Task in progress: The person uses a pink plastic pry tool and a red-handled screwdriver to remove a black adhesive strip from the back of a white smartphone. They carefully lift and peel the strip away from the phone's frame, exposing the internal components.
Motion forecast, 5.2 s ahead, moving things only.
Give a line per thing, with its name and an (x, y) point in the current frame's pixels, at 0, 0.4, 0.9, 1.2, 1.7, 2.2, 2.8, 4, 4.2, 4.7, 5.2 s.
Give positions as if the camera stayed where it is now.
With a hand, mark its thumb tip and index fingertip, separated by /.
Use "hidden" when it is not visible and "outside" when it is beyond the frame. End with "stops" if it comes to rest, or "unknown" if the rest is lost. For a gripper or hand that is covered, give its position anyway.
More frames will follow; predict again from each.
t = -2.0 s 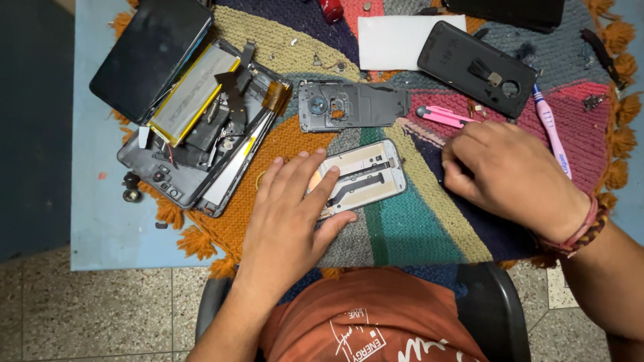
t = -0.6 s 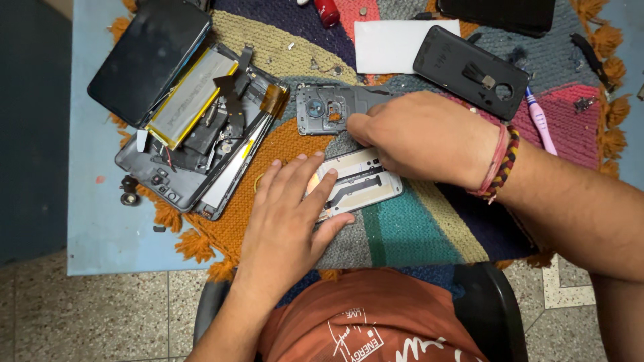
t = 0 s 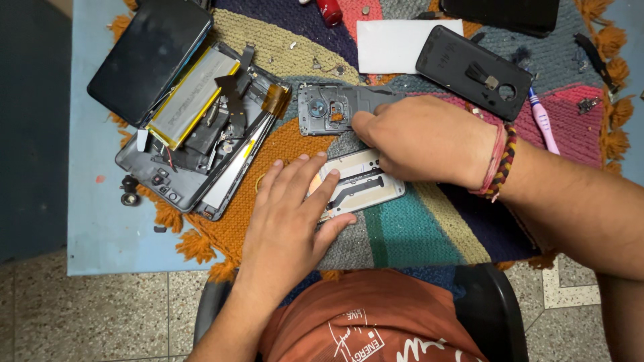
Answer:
pink utility knife: (441, 117) (441, 117) (441, 117) (441, 117) (441, 117) (441, 117) (471, 126) (457, 190) (453, 193) (433, 202) (448, 190)
right hand: (385, 150)/(375, 130) (389, 151)/(388, 137) (420, 151)/(420, 141) (427, 154)/(422, 143) (438, 161)/(436, 144) (517, 154)/(521, 134) (482, 144)/(483, 119) (429, 189)/(451, 186) (426, 195)/(447, 190) (417, 201)/(433, 203) (427, 189)/(444, 193)

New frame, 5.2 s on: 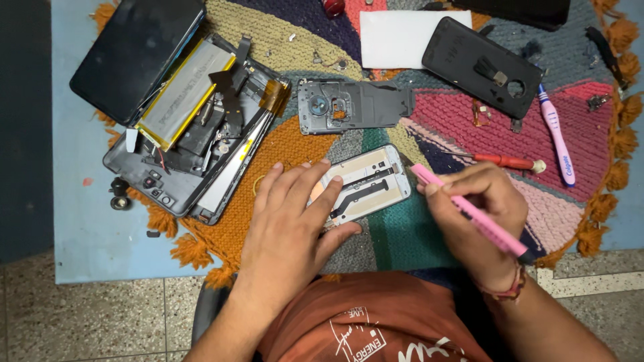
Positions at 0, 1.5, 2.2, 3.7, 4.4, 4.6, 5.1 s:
pink utility knife: (471, 212) (482, 252) (483, 248) (486, 185) (491, 158) (491, 152) (469, 188)
right hand: (432, 184)/(450, 190) (429, 214)/(446, 220) (427, 214)/(443, 220) (419, 162)/(430, 157) (420, 154)/(430, 150) (421, 154)/(428, 151) (408, 174)/(417, 167)

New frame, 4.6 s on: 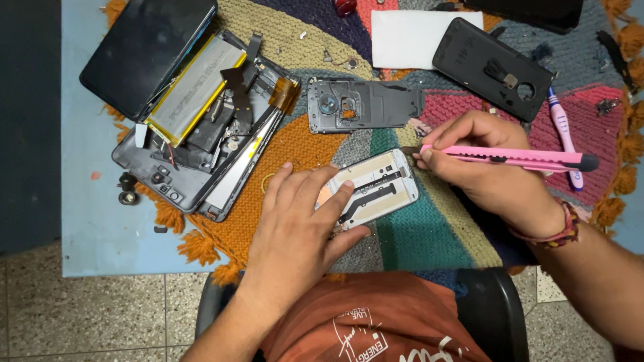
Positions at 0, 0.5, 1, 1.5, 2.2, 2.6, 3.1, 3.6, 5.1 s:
pink utility knife: (505, 157) (481, 192) (505, 138) (503, 121) (501, 192) (504, 228) (494, 236) (499, 232) (511, 253)
left hand: (364, 236)/(350, 186) (362, 238)/(349, 186) (364, 237)/(350, 185) (364, 235)/(349, 184) (363, 234)/(347, 184) (365, 232)/(346, 183) (393, 288)/(391, 258) (430, 182)/(436, 181) (402, 228)/(399, 180)
right hand: (430, 157)/(437, 155) (417, 177)/(425, 170) (428, 143)/(439, 144) (432, 135)/(440, 132) (433, 171)/(439, 165) (438, 197)/(444, 189) (435, 199)/(441, 192) (439, 198)/(446, 190) (445, 218)/(453, 212)

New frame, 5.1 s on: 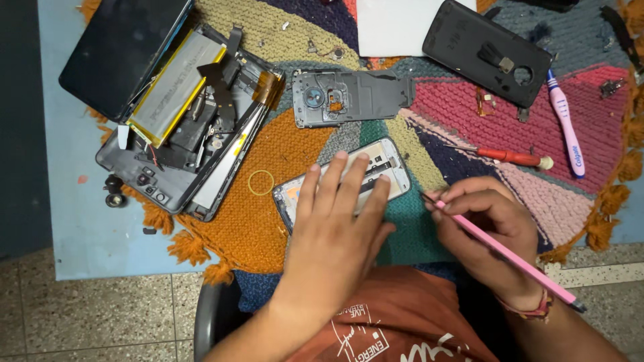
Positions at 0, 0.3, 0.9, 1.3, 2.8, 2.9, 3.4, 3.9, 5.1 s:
pink utility knife: (505, 253) (500, 250) (488, 261) (497, 255) (461, 292) (457, 295) (505, 239) (508, 208) (474, 288)
left hand: (390, 230)/(386, 180) (386, 226)/(378, 169) (380, 221)/(374, 161) stops
right hand: (437, 216)/(445, 211) (431, 218)/(441, 213) (427, 233)/(429, 225) (438, 232)/(434, 221) (425, 245)/(417, 235) (425, 246)/(417, 237) (431, 225)/(433, 218) (433, 221)/(436, 215) (426, 241)/(421, 233)

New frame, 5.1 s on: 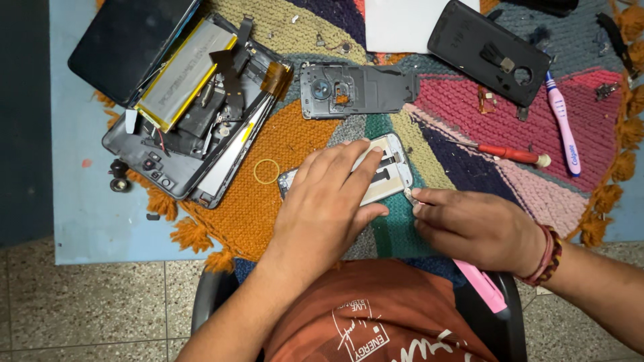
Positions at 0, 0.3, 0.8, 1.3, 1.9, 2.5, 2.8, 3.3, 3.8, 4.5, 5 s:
pink utility knife: (477, 280) (472, 284) (469, 279) (474, 268) (450, 124) (435, 117) (435, 117) (435, 117) (431, 113) (460, 106) (509, 172)
white smartphone frame: (345, 178) (346, 178) (346, 175) (346, 176) (349, 177) (348, 177) (348, 177) (348, 177) (347, 183) (346, 184) (347, 192)
left hand: (383, 213)/(377, 150) (384, 212)/(378, 150) (383, 209)/(396, 181) (377, 204)/(399, 179) (383, 211)/(380, 158) (384, 210)/(377, 156) (383, 211)/(376, 156) (384, 212)/(380, 150) (344, 231)/(325, 167) (323, 238)/(298, 176) (334, 248)/(309, 187)
right hand: (429, 233)/(425, 226) (427, 232)/(424, 225) (426, 230)/(424, 223) (427, 233)/(425, 222) (446, 157)/(472, 125) (393, 179)/(429, 177) (395, 176)/(425, 184) (399, 180)/(426, 183) (423, 163)/(446, 163) (450, 141)/(455, 120) (445, 163)/(465, 160)

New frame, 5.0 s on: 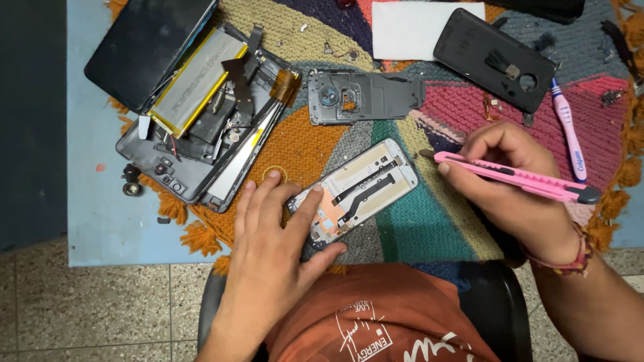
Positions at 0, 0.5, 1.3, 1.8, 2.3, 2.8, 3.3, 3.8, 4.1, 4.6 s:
pink utility knife: (511, 176) (486, 200) (483, 200) (469, 216) (499, 170) (493, 189) (491, 197) (441, 219) (448, 223) hidden
right hand: (448, 168)/(468, 164) (429, 182)/(441, 175) (431, 182)/(441, 180) (419, 187)/(429, 184) (447, 162)/(450, 159) (432, 169)/(438, 165) (430, 187)/(425, 164) (426, 194)/(424, 160) (425, 189)/(424, 157) (427, 169)/(413, 143)

